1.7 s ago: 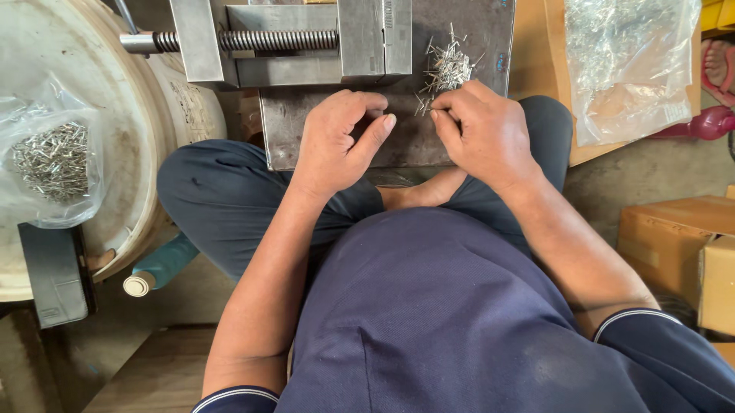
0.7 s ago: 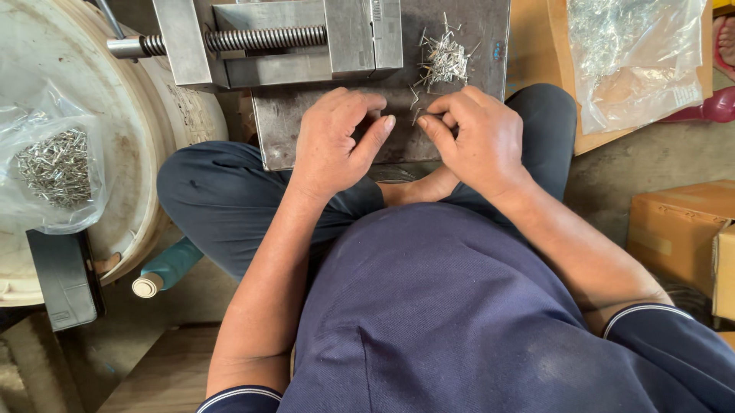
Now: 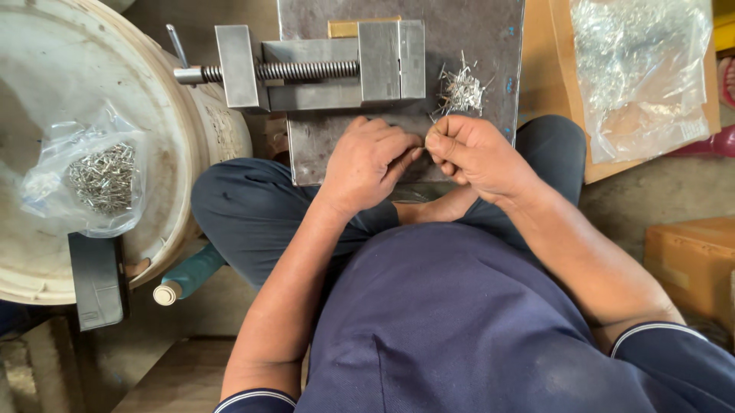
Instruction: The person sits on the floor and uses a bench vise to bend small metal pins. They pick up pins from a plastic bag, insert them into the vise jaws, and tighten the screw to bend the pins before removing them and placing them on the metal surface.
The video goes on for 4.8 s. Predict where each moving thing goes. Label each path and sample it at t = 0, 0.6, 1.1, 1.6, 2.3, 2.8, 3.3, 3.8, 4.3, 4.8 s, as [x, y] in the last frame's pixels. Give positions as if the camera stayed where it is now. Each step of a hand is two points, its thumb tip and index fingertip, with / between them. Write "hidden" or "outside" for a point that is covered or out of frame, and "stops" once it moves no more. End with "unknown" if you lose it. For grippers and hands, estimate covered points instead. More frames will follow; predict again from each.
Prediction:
small metal pin: [425, 143] [419, 135] [409, 80] [401, 77] [401, 77] [401, 77] hidden hidden hidden hidden
small metal pin: hidden hidden hidden [434, 142] [432, 142] [422, 139] [415, 81] [410, 81] hidden hidden
left hand: [418, 155]/[414, 148] [416, 155]/[410, 144] [406, 142]/[400, 134] [403, 139]/[398, 131] [408, 146]/[400, 136] [418, 153]/[405, 154] [417, 149]/[406, 134] [411, 143]/[406, 133] stops
right hand: [432, 140]/[434, 149] [428, 129]/[433, 125] [414, 81]/[417, 75] [454, 92]/[455, 83] [433, 137]/[442, 135] [427, 139]/[430, 132] [422, 79]/[426, 73] [461, 90]/[464, 82] [441, 130]/[443, 125] [444, 130]/[447, 128]

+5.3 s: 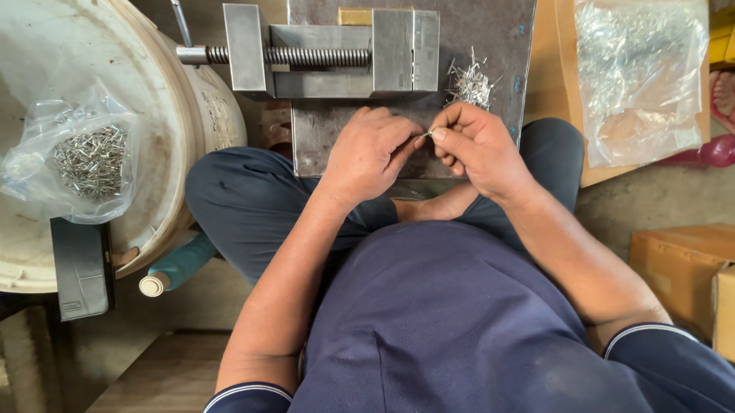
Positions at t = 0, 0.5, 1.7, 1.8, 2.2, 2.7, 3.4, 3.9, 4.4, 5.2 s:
small metal pin: [427, 134] [429, 78] [410, 73] hidden hidden hidden hidden hidden hidden hidden
small metal pin: hidden [442, 122] [432, 128] [427, 131] [424, 127] [431, 66] [421, 73] hidden hidden hidden
left hand: [421, 142]/[413, 141] [421, 140]/[413, 122] [418, 140]/[413, 122] [423, 142]/[413, 119] [421, 140]/[411, 141] [424, 141]/[417, 123] [421, 137]/[415, 123] [417, 135]/[413, 118] [414, 131]/[410, 122] [415, 132]/[408, 123]
right hand: [437, 132]/[435, 134] [443, 80]/[449, 75] [437, 119]/[442, 113] [435, 121]/[440, 118] [432, 126]/[438, 121] [437, 62]/[448, 59] [464, 75]/[464, 66] [443, 112]/[448, 108] [442, 120]/[444, 115] [442, 106]/[455, 105]

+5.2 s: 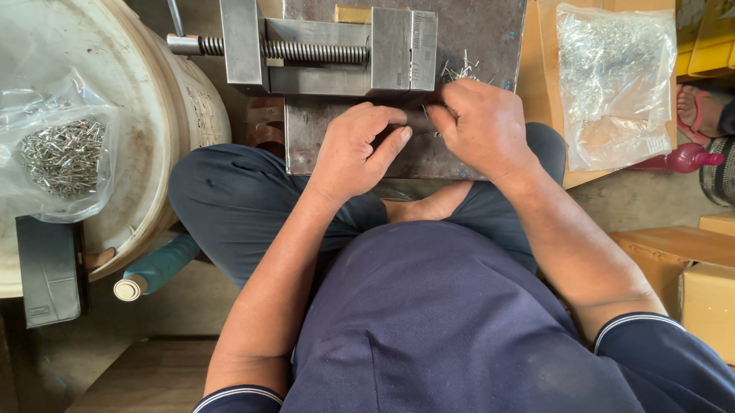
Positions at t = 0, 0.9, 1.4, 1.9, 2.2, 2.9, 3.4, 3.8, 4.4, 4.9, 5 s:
small metal pin: [425, 111] [419, 134] [420, 129] [426, 84] [421, 67] [409, 74] hidden hidden hidden hidden hidden
small metal pin: [436, 134] [436, 134] [436, 134] [436, 134] [436, 134] [436, 134] [430, 134] [413, 134] [411, 130] [421, 83] [419, 81]
left hand: [407, 132]/[401, 123] [421, 144]/[415, 130] [417, 143]/[405, 144] [417, 141]/[409, 122] [415, 140]/[406, 125] [407, 136]/[404, 123] [410, 138]/[404, 123] [416, 146]/[410, 135] [409, 145]/[400, 142] [413, 139]/[405, 119] [413, 139]/[405, 121]
right hand: [433, 108]/[446, 108] [423, 124]/[426, 121] [428, 130]/[430, 125] [439, 83]/[446, 76] [430, 63]/[434, 59] [450, 143]/[453, 135] [439, 132]/[444, 127] [425, 130]/[425, 122] [421, 132]/[423, 127] [428, 79]/[431, 74] [427, 80]/[430, 75]

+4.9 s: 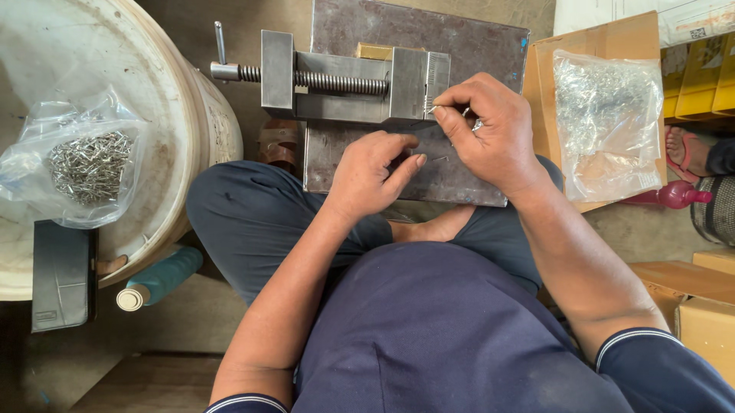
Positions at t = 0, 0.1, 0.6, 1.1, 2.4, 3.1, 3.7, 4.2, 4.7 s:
small metal pin: [432, 110] [430, 109] [431, 103] [424, 105] [415, 108] hidden hidden hidden hidden
small metal pin: [440, 159] [440, 159] [440, 159] [440, 159] [440, 159] [427, 165] [424, 152] [431, 109] [425, 116]
right hand: [437, 107]/[440, 103] [437, 108]/[439, 104] [438, 104]/[440, 99] [434, 103]/[438, 100] [441, 159]/[445, 154] [431, 154]/[442, 154] [434, 153]/[438, 149] [436, 110]/[441, 104] [461, 118]/[463, 101]

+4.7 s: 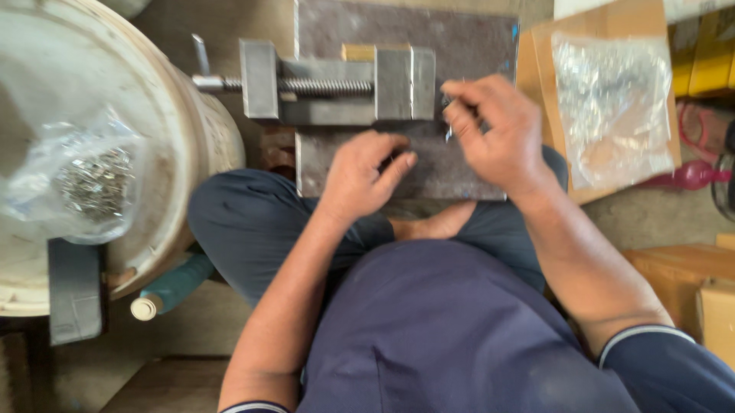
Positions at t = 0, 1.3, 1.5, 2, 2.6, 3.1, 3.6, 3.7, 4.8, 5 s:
small metal pin: hidden hidden hidden [457, 148] [426, 158] [423, 161] [422, 106] [422, 105] [407, 108] hidden
left hand: [414, 157]/[405, 144] [412, 165]/[405, 153] [417, 160]/[411, 150] [423, 158]/[414, 150] [429, 177]/[419, 159] [419, 170]/[412, 165] [419, 168]/[411, 152] [419, 168]/[411, 152] [417, 163]/[410, 149] [416, 163]/[410, 149]
right hand: [450, 106]/[450, 88] [461, 131]/[462, 114] [457, 140]/[459, 125] [469, 146]/[472, 135] [432, 150]/[435, 147] [430, 160]/[435, 156] [431, 104]/[435, 99] [430, 104]/[434, 100] [446, 148]/[447, 137] [447, 152]/[442, 140]

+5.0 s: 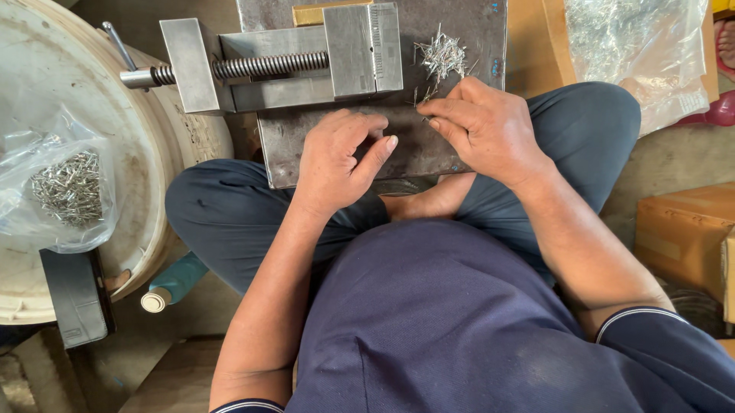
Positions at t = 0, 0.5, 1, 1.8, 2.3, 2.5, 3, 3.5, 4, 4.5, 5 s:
small metal pin: [424, 117] [422, 119] [418, 127] [399, 78] [390, 71] [389, 73] [378, 76] hidden hidden hidden hidden
small metal pin: hidden hidden hidden hidden hidden hidden [433, 107] [428, 109] [403, 130] [401, 136] [387, 85]
left hand: [393, 142]/[385, 126] [391, 141]/[383, 125] [404, 157]/[392, 133] [398, 148]/[388, 129] [397, 146]/[387, 129] [397, 146]/[387, 129] [392, 142]/[384, 128] [397, 144]/[388, 128] [399, 151]/[387, 139] [393, 148]/[378, 150] [394, 148]/[384, 132]
right hand: [432, 123]/[424, 110] [433, 126]/[422, 118] [419, 121]/[425, 115] [408, 78]/[415, 72] [395, 70]/[400, 64] [395, 76]/[397, 67] [449, 109]/[450, 99] [434, 118]/[440, 115] [419, 125]/[416, 129] [406, 138]/[408, 131] [395, 89]/[399, 80]

